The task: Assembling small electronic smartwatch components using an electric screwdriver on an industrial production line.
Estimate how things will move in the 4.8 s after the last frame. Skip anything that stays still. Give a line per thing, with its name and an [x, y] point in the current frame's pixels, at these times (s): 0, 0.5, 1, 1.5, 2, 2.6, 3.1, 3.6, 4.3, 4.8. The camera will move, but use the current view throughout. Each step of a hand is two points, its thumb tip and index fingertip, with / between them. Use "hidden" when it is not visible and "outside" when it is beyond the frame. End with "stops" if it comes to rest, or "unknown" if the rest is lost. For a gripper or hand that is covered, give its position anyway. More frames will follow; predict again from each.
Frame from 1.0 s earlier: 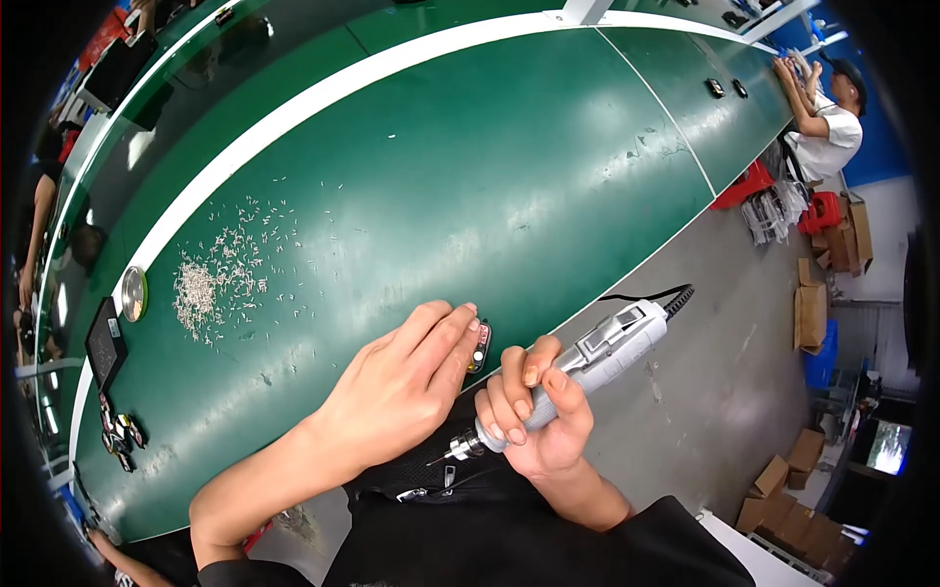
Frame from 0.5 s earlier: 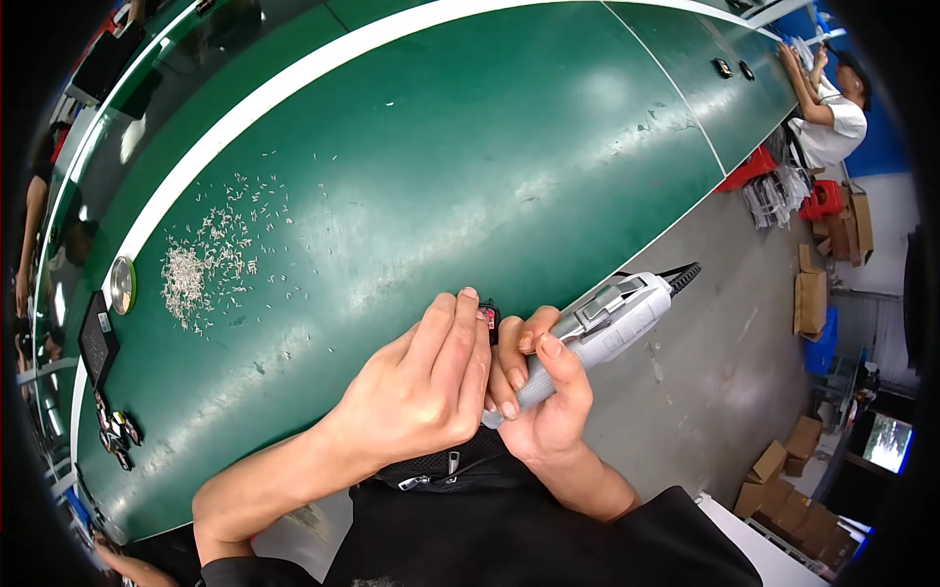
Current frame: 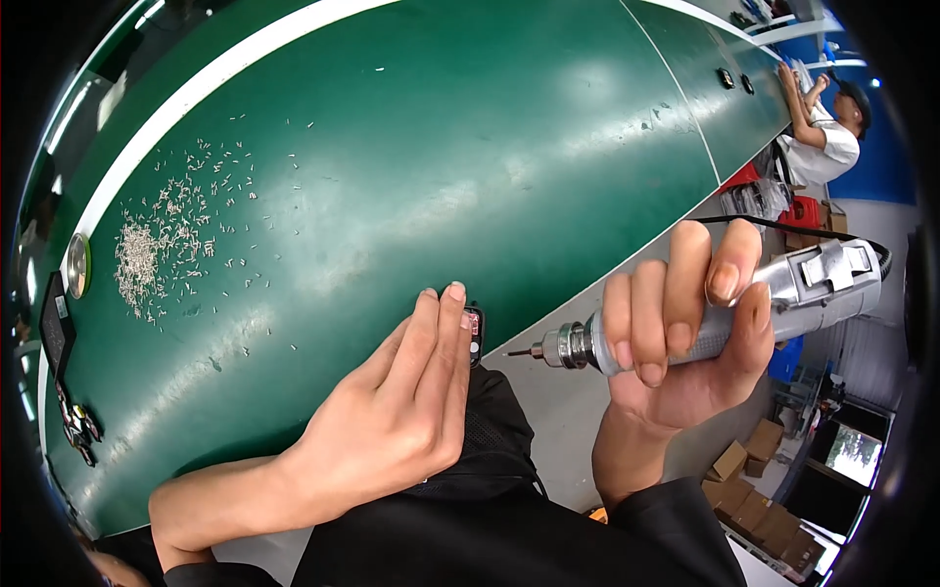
grey electric screwdriver: [708, 320] [655, 271] [637, 293] [688, 305] [705, 297] [697, 312] [674, 305] [635, 282] [602, 276] [602, 279]
small black smartwatch module: [472, 333] [465, 325] [462, 330] [459, 356] [469, 359] [464, 356] [443, 370] [70, 405] [57, 409] [57, 409]
left hand: [416, 379]/[446, 325] [427, 379]/[447, 321] [427, 375]/[444, 331] [433, 364]/[455, 316] [428, 369]/[451, 323] [429, 367]/[453, 324] [429, 376]/[450, 320] [115, 408]/[94, 387] [135, 325]/[126, 325] [218, 375]/[212, 367]
right hand: [759, 296]/[718, 292] [718, 221]/[659, 228] [632, 296]/[598, 277] [589, 308]/[594, 292] [818, 312]/[622, 287] [548, 324]/[568, 299] [595, 342]/[601, 314] [650, 278]/[627, 267] [618, 246]/[598, 250] [622, 250]/[599, 255]

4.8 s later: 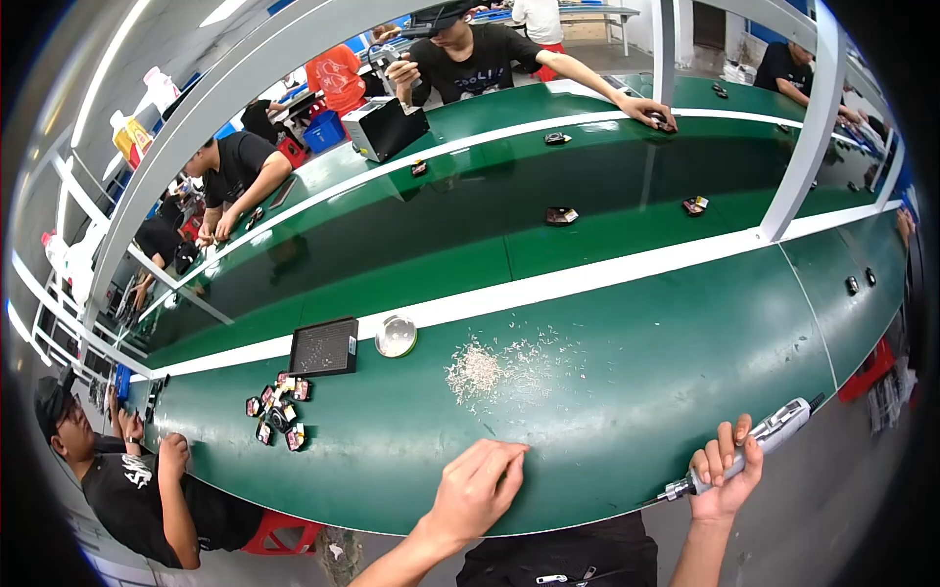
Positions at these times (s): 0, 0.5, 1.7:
grey electric screwdriver: [742, 451] [744, 481] [734, 478]
left hand: [516, 458]/[523, 450] [592, 513]/[597, 516] [613, 500]/[623, 488]
right hand: [754, 433]/[743, 437] [775, 460]/[759, 462] [778, 452]/[763, 455]

